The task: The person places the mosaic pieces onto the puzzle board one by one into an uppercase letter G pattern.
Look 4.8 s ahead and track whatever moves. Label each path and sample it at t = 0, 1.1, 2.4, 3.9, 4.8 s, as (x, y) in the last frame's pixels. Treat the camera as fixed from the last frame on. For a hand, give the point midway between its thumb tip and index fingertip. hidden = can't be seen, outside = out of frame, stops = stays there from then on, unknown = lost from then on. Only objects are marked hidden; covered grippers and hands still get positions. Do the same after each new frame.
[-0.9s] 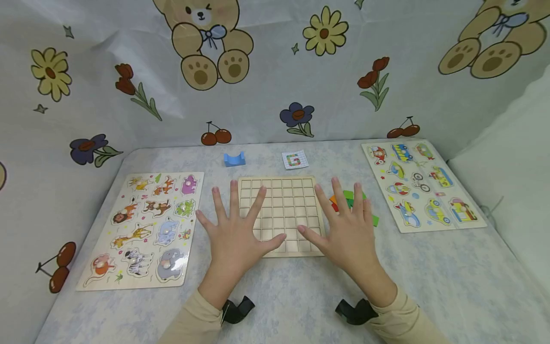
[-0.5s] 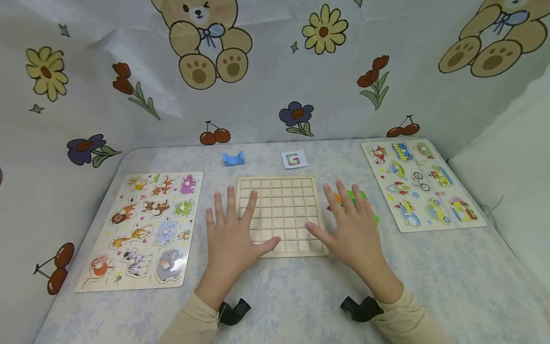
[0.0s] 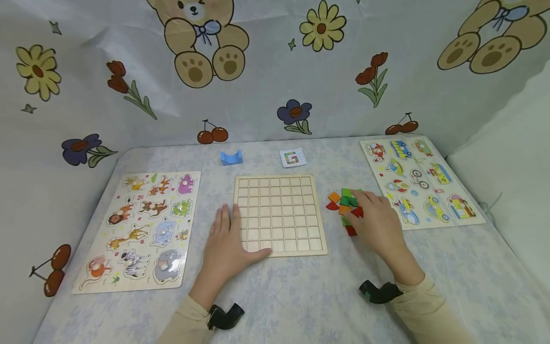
dark green quarter-circle tile: (353, 202) (353, 201) (292, 188) (285, 190) (285, 190)
right hand: (353, 204) (356, 202) (293, 190) (301, 190) (336, 197)

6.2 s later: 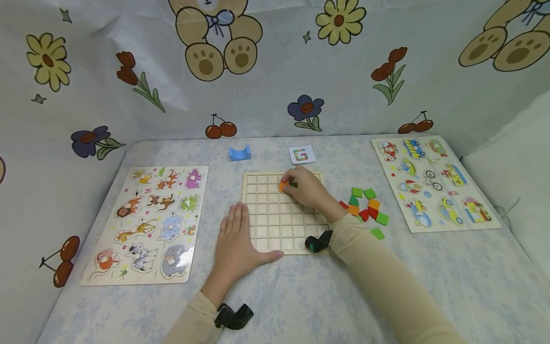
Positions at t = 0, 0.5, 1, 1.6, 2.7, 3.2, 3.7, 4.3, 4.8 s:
light green square tile: (357, 192) (357, 192) (357, 192) (345, 181) (274, 187) stops
right hand: (285, 186) (308, 187) (360, 190) (346, 182) (275, 186) (274, 188) (295, 192) (353, 200) (352, 200)

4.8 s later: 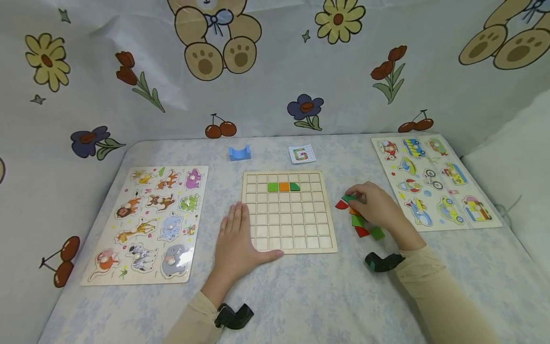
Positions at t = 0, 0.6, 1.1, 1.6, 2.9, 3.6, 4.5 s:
dark green quarter-circle tile: (349, 199) (345, 196) (314, 183) (269, 186) (262, 188) stops
light green square tile: (370, 193) (370, 193) (370, 193) (370, 193) (370, 193) (370, 193) (302, 186)
right hand: (352, 200) (349, 196) (318, 184) (272, 185) (320, 187) (374, 195) (306, 186)

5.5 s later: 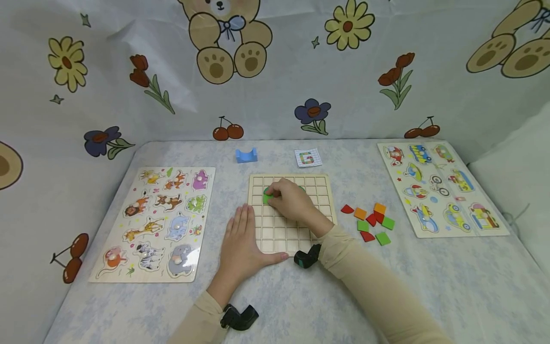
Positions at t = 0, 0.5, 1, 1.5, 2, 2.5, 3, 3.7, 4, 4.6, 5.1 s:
orange square tile: (360, 214) (360, 214) (361, 213) (361, 211) (359, 209) (317, 201) (278, 206) (268, 209) stops
right hand: (270, 199) (279, 206) (330, 208) (361, 213) (359, 209) (318, 201) (278, 206) (268, 209) (269, 212) (304, 206) (351, 211)

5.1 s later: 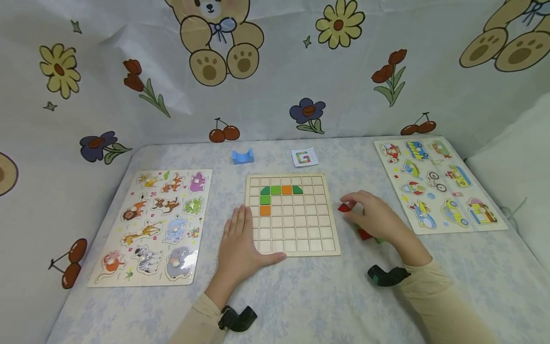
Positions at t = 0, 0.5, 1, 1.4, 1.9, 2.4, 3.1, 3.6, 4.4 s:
light green square tile: (360, 223) (361, 223) (350, 219) (306, 218) (273, 218) (264, 222) stops
red quarter-circle tile: (344, 207) (344, 207) (344, 207) (344, 207) (344, 207) (344, 207) (344, 207) (344, 207) (311, 211)
right hand: (347, 209) (365, 226) (353, 220) (308, 219) (275, 220) (268, 222) (297, 215) (345, 205) (314, 215)

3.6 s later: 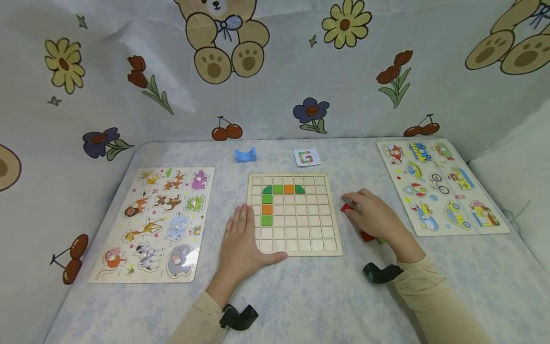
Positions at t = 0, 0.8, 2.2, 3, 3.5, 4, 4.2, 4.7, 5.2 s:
red quarter-circle tile: (346, 207) (314, 211) (267, 231) stops
light green square tile: (381, 241) (381, 241) (381, 241) (382, 239) (384, 238) (384, 240) (379, 231) (332, 221) (285, 230)
right hand: (348, 205) (316, 215) (270, 237) (334, 232) (384, 240) (387, 243) (383, 234) (336, 223) (289, 231)

